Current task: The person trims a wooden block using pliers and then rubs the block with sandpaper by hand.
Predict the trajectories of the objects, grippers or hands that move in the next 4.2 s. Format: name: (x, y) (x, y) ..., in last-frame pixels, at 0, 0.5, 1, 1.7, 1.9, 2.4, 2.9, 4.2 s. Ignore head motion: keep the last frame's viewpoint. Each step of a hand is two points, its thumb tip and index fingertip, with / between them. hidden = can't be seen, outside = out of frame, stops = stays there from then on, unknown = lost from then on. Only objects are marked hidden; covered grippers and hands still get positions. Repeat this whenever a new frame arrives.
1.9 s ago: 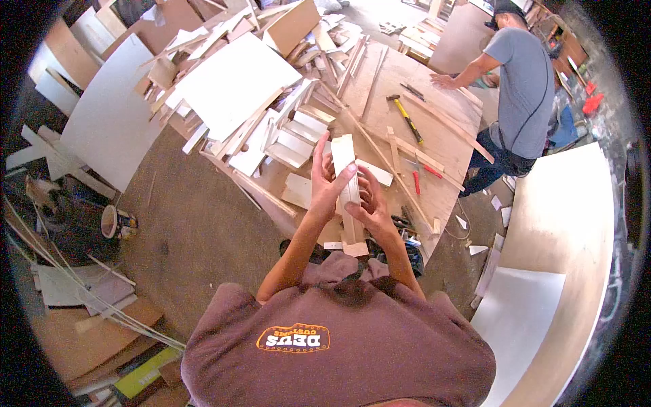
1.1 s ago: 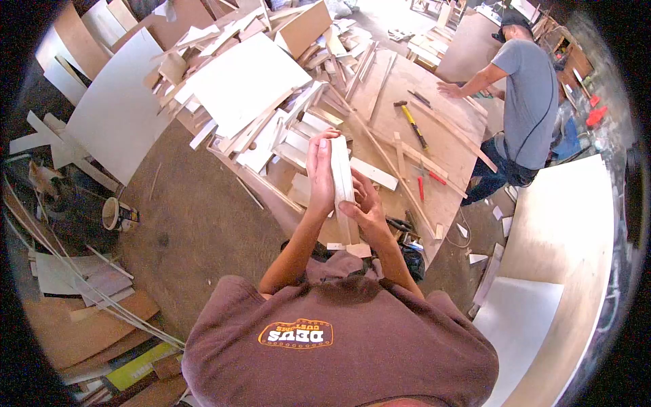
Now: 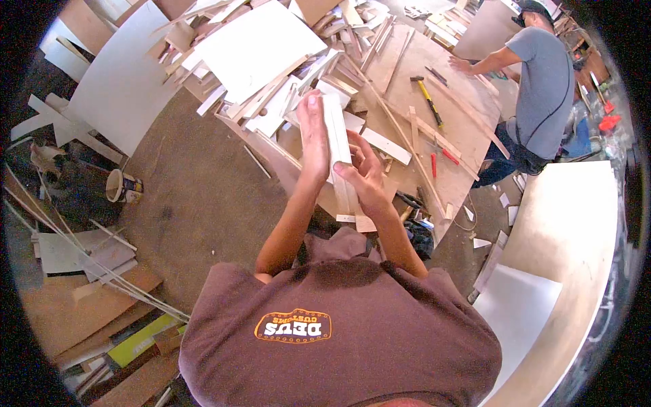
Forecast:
stack of white-faced wooden blocks: (336, 137) (279, 154) (162, 175) (105, 198) (108, 172) (109, 111) (109, 81) (115, 46)
left hand: (308, 99)/(319, 94) (264, 163)/(239, 119) (139, 229)/(127, 159) (79, 206)/(91, 197) (83, 180)/(96, 173) (86, 118)/(96, 119) (90, 90)/(102, 76) (111, 45)/(114, 42)
right hand: (336, 167)/(346, 132) (289, 203)/(309, 142) (188, 219)/(194, 154) (122, 214)/(126, 167) (121, 184)/(129, 147) (117, 115)/(130, 94) (120, 76)/(131, 69) (112, 60)/(110, 54)

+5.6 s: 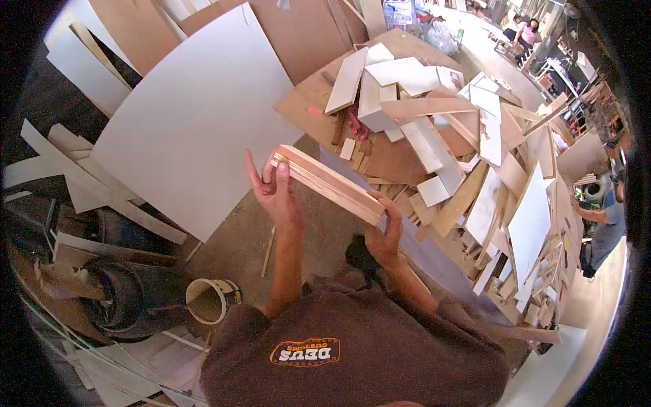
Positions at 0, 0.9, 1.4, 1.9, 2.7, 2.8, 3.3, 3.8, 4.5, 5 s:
stack of white-faced wooden blocks: (329, 185) (304, 91) (314, 88) (312, 94) (307, 92) (306, 92) (304, 93) (307, 91) stops
left hand: (283, 166)/(251, 154) (293, 73)/(284, 74) (312, 73)/(312, 70) (306, 83)/(310, 80) (295, 79)/(301, 76) (294, 76)/(301, 74) (293, 79)/(301, 79) (296, 83)/(301, 84) (299, 83)/(307, 78) (311, 137)/(318, 139)
right hand: (364, 216)/(381, 202) (310, 104)/(321, 97) (313, 99)/(324, 95) (308, 99)/(318, 101) (300, 108)/(310, 105) (300, 109)/(310, 105) (297, 112)/(309, 99) (304, 103)/(314, 91) (299, 116)/(315, 108) (307, 166)/(317, 171)

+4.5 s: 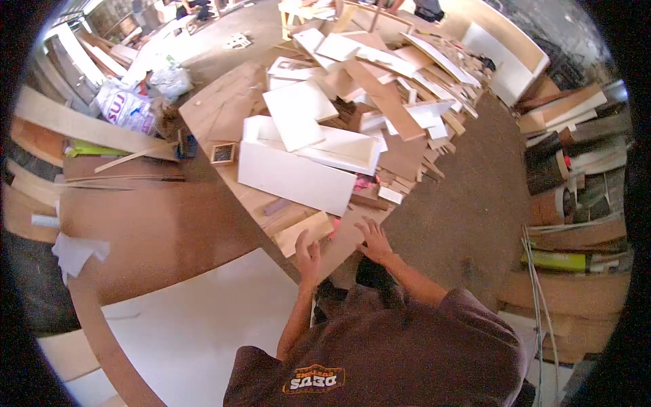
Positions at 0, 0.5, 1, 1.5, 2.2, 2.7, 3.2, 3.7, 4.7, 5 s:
left hand: (316, 242)/(305, 230) (404, 226)/(398, 222) (463, 201)/(453, 206) (489, 156)/(483, 165) (501, 112)/(496, 119) (510, 80)/(507, 82) (495, 66)/(493, 68) (482, 60)/(478, 61) (479, 63)/(471, 55) (476, 64)/(471, 59)
right hand: (359, 245)/(357, 223) (426, 232)/(430, 223) (466, 220)/(468, 215) (498, 178)/(498, 179) (509, 126)/(510, 127) (516, 86)/(516, 86) (505, 65)/(504, 65) (479, 59)/(475, 57) (469, 54)/(467, 57) (471, 57)/(466, 55)

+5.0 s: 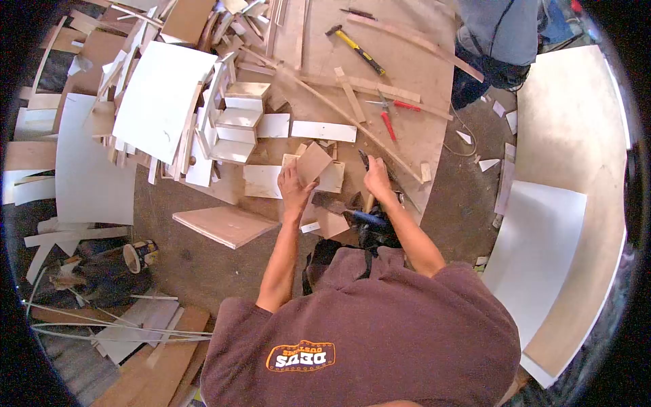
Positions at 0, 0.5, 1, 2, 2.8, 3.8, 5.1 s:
red-handled cutting pliers: (389, 110) (389, 110) (389, 110) (389, 112) (414, 104) (250, 285) (146, 228)
short flat wooden strip: (350, 95) (350, 95) (350, 95) (350, 89) (353, 82) (204, 277) (120, 232)
left hand: (318, 184)/(295, 157) (316, 187)/(283, 162) (327, 188)/(301, 163) (363, 108)/(351, 94) (359, 102)/(341, 81) (199, 304)/(168, 286) (116, 247)/(98, 234)
right hand: (369, 170)/(369, 156) (330, 178)/(347, 157) (356, 170)/(363, 155) (383, 120)/(392, 110) (418, 108)/(412, 100) (237, 303)/(228, 285) (132, 239)/(137, 228)

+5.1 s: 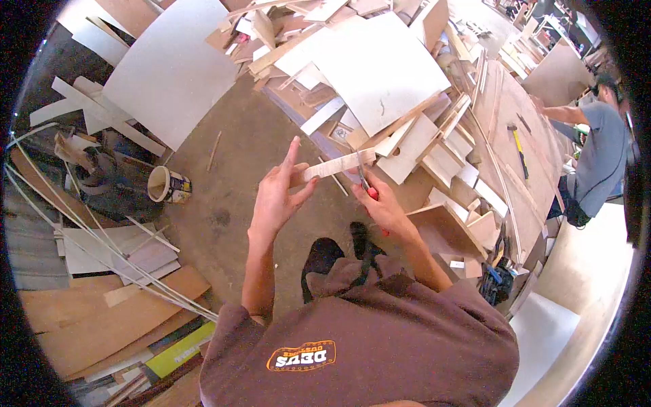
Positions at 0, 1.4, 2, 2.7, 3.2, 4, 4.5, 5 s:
red-handled cutting pliers: (368, 187) (291, 182) (295, 183) (294, 177) (288, 174) (303, 181) (298, 180) (297, 189)
short flat wooden strip: (334, 166) (243, 162) (248, 164) (241, 160) (244, 156) (266, 158) (263, 149) (261, 155)
left hand: (315, 182)/(294, 139) (254, 169)/(244, 127) (259, 171)/(255, 131) (253, 166)/(246, 127) (253, 162)/(246, 125) (274, 167)/(269, 127) (266, 155)/(263, 129) (257, 158)/(262, 146)
right hand: (352, 189)/(353, 178) (281, 184)/(285, 180) (281, 182)/(286, 174) (286, 178)/(291, 175) (274, 177)/(281, 170) (294, 178)/(301, 177) (281, 184)/(301, 165) (286, 196)/(294, 178)

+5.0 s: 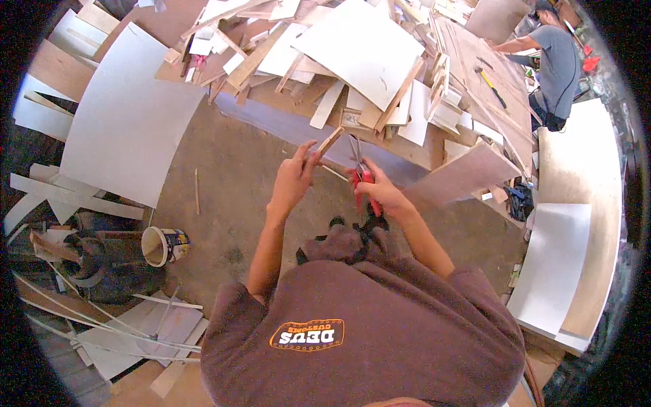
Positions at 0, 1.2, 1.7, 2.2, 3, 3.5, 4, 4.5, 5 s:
red-handled cutting pliers: (362, 175) (360, 176) (356, 174) (356, 167) (356, 151) (359, 156) (365, 166) (365, 174) (369, 168)
short flat wooden strip: (319, 152) (330, 163) (329, 161) (325, 157) (319, 154) (322, 163) (318, 165) (323, 169) (306, 160)
left hand: (318, 155)/(314, 142) (326, 164)/(318, 139) (326, 161)/(319, 136) (325, 161)/(310, 135) (318, 160)/(303, 136) (324, 167)/(308, 145) (317, 172)/(307, 136) (323, 180)/(307, 143) (305, 164)/(298, 129)
right hand: (355, 186)/(352, 166) (350, 177)/(360, 177) (346, 173)/(357, 178) (346, 167)/(357, 168) (346, 155)/(358, 150) (354, 156)/(362, 150) (353, 172)/(367, 166) (351, 178)/(364, 175) (359, 171)/(372, 165)

